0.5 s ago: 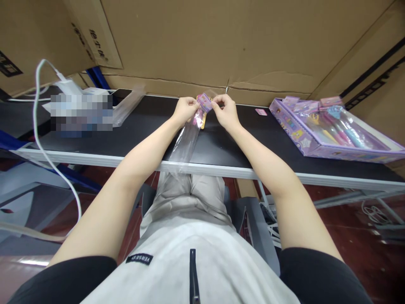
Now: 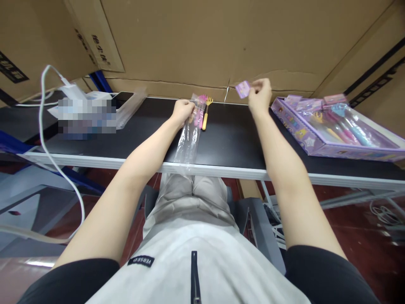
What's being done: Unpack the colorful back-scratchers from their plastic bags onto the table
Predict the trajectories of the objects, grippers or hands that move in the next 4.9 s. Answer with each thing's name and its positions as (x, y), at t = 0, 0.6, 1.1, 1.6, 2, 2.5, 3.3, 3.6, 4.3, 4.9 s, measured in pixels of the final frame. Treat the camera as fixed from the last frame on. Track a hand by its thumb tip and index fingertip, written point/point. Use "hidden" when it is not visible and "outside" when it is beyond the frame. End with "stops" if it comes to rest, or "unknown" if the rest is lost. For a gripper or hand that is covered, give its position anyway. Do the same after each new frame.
clear plastic bag: (190, 135) (191, 137) (190, 137) (191, 137) (191, 130) (197, 123) (135, 95) (136, 101) stops
small purple label card: (243, 89) (263, 108) stops
left hand: (192, 108)/(193, 108) (194, 108)/(195, 109) (194, 108)/(195, 109) (194, 106)/(193, 108) (192, 97)/(192, 102) (212, 108)/(203, 96) (143, 98)/(127, 86) (145, 107)/(126, 96) stops
right hand: (252, 93)/(250, 86) (274, 109)/(270, 105) (260, 110)/(269, 107) (259, 113)/(271, 107) (210, 92)/(211, 82) (210, 100)/(210, 94) (213, 122)/(213, 115) (214, 122)/(212, 120) stops

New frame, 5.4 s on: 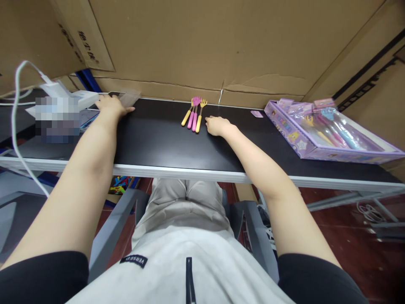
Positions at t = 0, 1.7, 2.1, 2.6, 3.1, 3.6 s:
clear plastic bag: (127, 101) (126, 99) (128, 98) (130, 97) (121, 109) (121, 109)
left hand: (136, 109)/(112, 98) (134, 109)/(127, 107) (132, 106)/(128, 105) (137, 102)/(127, 96) (184, 117)/(178, 112) (202, 127)/(196, 107)
right hand: (208, 124)/(206, 121) (208, 125)/(206, 121) (208, 125)/(206, 121) (208, 125)/(206, 122) (208, 125)/(206, 122) (202, 125)/(197, 121)

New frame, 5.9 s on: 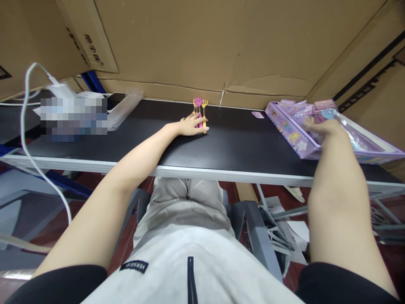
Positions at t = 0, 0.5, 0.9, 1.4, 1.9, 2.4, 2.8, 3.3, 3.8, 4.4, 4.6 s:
clear plastic bag: hidden (365, 81) (340, 73) (297, 59) (240, 109) (233, 106) (271, 109) (233, 106) (210, 132) (205, 150) (206, 151)
small purple label card: hidden (386, 43) (380, 32) (368, 11) (283, 99) (269, 101) (286, 104) (271, 100) (234, 100) (207, 111) (207, 112)
purple back-scratcher: hidden (358, 88) (322, 84) (266, 77) (230, 109) (223, 106) (179, 93) (191, 109) (190, 112) (191, 102) (191, 102)
yellow back-scratcher: (194, 108) (194, 108) hidden hidden hidden (193, 116) (193, 116) (193, 116) (193, 116) hidden hidden
left hand: (208, 130)/(207, 121) (208, 127)/(206, 119) (206, 123)/(208, 116) (212, 116)/(215, 103) (202, 115)/(203, 116) (196, 107)/(196, 108) (171, 90)/(169, 92) (194, 124)/(190, 122) (192, 108)/(191, 114) (203, 116)/(197, 117) (203, 117)/(198, 118)

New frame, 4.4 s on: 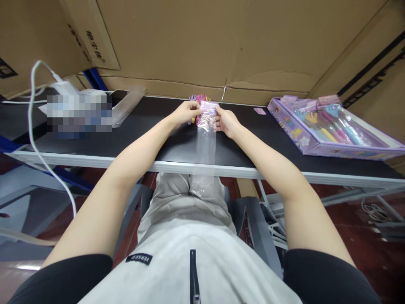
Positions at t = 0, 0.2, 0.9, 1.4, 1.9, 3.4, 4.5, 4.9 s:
clear plastic bag: (206, 146) (208, 147) (197, 143) (188, 141) (186, 140) (178, 145) stops
small purple label card: (209, 107) (209, 108) (211, 106) (204, 105) (201, 102) (207, 106) (202, 104) (204, 102)
left hand: (205, 112)/(198, 113) (204, 113)/(199, 115) (206, 114)/(201, 114) (197, 105)/(196, 107) unknown
right hand: (210, 103)/(212, 113) (212, 99)/(220, 109) (212, 103)/(219, 104) (206, 107)/(212, 110) (203, 112)/(206, 114) (209, 104)/(210, 103) (204, 109)/(207, 111) (204, 107)/(208, 111)

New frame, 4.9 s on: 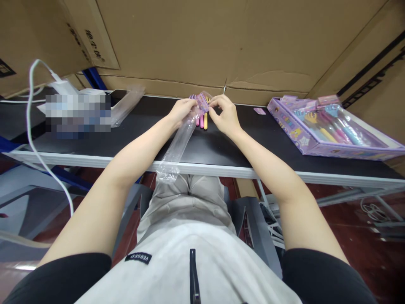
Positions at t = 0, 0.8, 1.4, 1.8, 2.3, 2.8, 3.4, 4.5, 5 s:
clear plastic bag: (180, 142) (183, 135) (182, 128) (180, 127) (181, 128) (180, 129) stops
small purple label card: (203, 101) (206, 98) (219, 87) (264, 100) (259, 109) stops
left hand: (197, 105)/(198, 106) (187, 104)/(187, 102) (182, 100)/(178, 94) (181, 98)/(176, 87) (182, 101)/(178, 89) (183, 104)/(182, 92) stops
right hand: (203, 107)/(207, 111) (208, 100)/(210, 102) (217, 91)/(221, 96) (260, 94)/(260, 103) (265, 113)/(261, 109) (255, 111)/(265, 109) (259, 113)/(266, 108) (259, 114)/(265, 109) (251, 104)/(253, 96)

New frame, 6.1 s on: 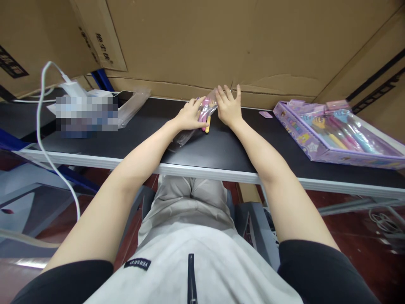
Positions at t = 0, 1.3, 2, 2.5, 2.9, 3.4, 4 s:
clear plastic bag: (195, 122) (138, 98) (138, 99) (138, 100) (141, 96) (134, 106) (134, 106)
left hand: (205, 127)/(206, 98) (138, 109)/(131, 103) unknown
right hand: (217, 103)/(211, 92) (222, 109)/(218, 103) (220, 109)/(217, 103) (221, 109)/(217, 104) (222, 108)/(218, 107) (222, 111)/(219, 113) (211, 113)/(207, 113)

